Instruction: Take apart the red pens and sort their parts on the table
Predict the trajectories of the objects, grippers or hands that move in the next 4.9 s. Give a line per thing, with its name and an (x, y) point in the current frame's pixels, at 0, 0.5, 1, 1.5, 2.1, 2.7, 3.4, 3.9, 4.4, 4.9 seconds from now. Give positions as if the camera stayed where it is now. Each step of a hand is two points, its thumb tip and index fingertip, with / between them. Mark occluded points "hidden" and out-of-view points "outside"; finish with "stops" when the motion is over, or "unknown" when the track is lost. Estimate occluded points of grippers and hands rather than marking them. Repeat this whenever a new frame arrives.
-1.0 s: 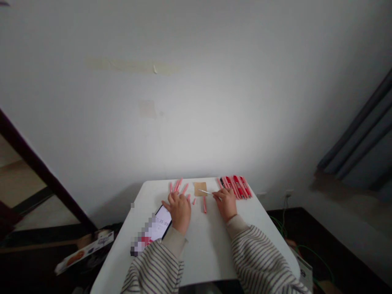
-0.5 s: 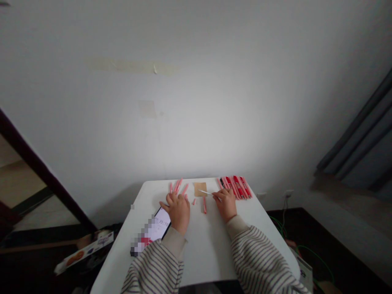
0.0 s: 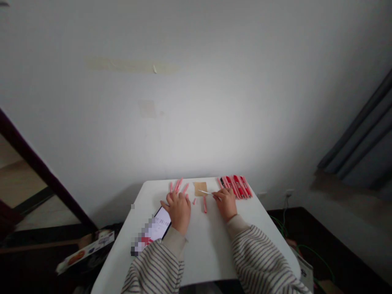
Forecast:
left hand: (186, 197)/(183, 198) (192, 199)/(192, 196) (194, 200)/(194, 198) (189, 199)/(190, 198) (190, 200)/(189, 200) (191, 201)/(191, 202) (193, 202)/(193, 202) (193, 202)/(195, 202) (194, 201)/(194, 195) (195, 201)/(196, 200)

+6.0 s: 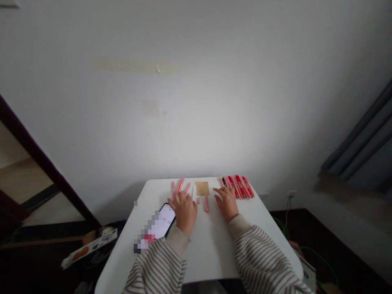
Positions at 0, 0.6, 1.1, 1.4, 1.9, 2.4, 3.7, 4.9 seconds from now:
small pink pen tip: (198, 201) (198, 201) (198, 201) (198, 201) (198, 201) (201, 201) (202, 200) (210, 194)
right hand: (217, 195)/(214, 189) (217, 195)/(213, 190) (215, 200)/(210, 192) (214, 200)/(209, 193) (209, 199)/(205, 194) (204, 202)/(200, 198) (206, 199)/(201, 194) (212, 193)/(209, 193)

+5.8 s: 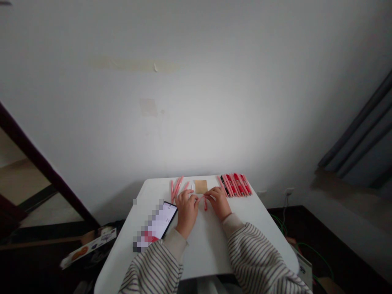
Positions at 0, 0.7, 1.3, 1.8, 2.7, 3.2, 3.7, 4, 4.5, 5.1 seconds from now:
pink pen cap: (206, 204) (206, 204) (206, 204) (206, 204) (206, 204) (206, 204) (205, 204) (204, 204) (208, 192) (204, 195)

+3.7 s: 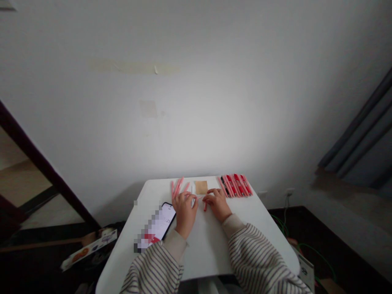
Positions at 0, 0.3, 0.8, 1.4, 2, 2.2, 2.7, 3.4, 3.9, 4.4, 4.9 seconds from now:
pink pen cap: (205, 205) (205, 205) (209, 193) (205, 196) (202, 197) (202, 198) (206, 193) (208, 192) (205, 200) stops
right hand: (208, 201)/(203, 201) (208, 201)/(204, 201) (213, 192)/(210, 192) (210, 194)/(207, 194) (207, 197)/(204, 196) (206, 197)/(203, 196) (209, 194)/(206, 193) (210, 193)/(207, 192) (208, 198)/(205, 197) (210, 197)/(207, 194) (211, 196)/(208, 193)

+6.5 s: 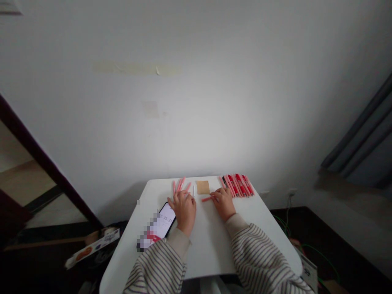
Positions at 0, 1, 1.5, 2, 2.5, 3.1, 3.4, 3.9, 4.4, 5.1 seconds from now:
white pen refill: (194, 191) (198, 190) (204, 196) stops
left hand: (192, 199)/(192, 198) (193, 198)/(193, 198) (199, 200)/(201, 199) (199, 199)/(199, 198) (194, 198)/(195, 197) stops

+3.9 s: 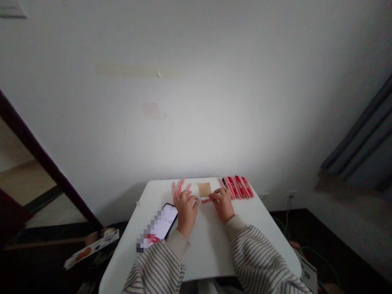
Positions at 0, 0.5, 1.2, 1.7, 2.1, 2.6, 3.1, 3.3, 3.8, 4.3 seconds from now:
left hand: (197, 201)/(197, 199) (197, 201)/(198, 200) (198, 202)/(196, 198) (190, 201)/(188, 197) (189, 201)/(186, 199) (190, 201)/(189, 200) (190, 200)/(190, 199) (190, 200)/(190, 198) stops

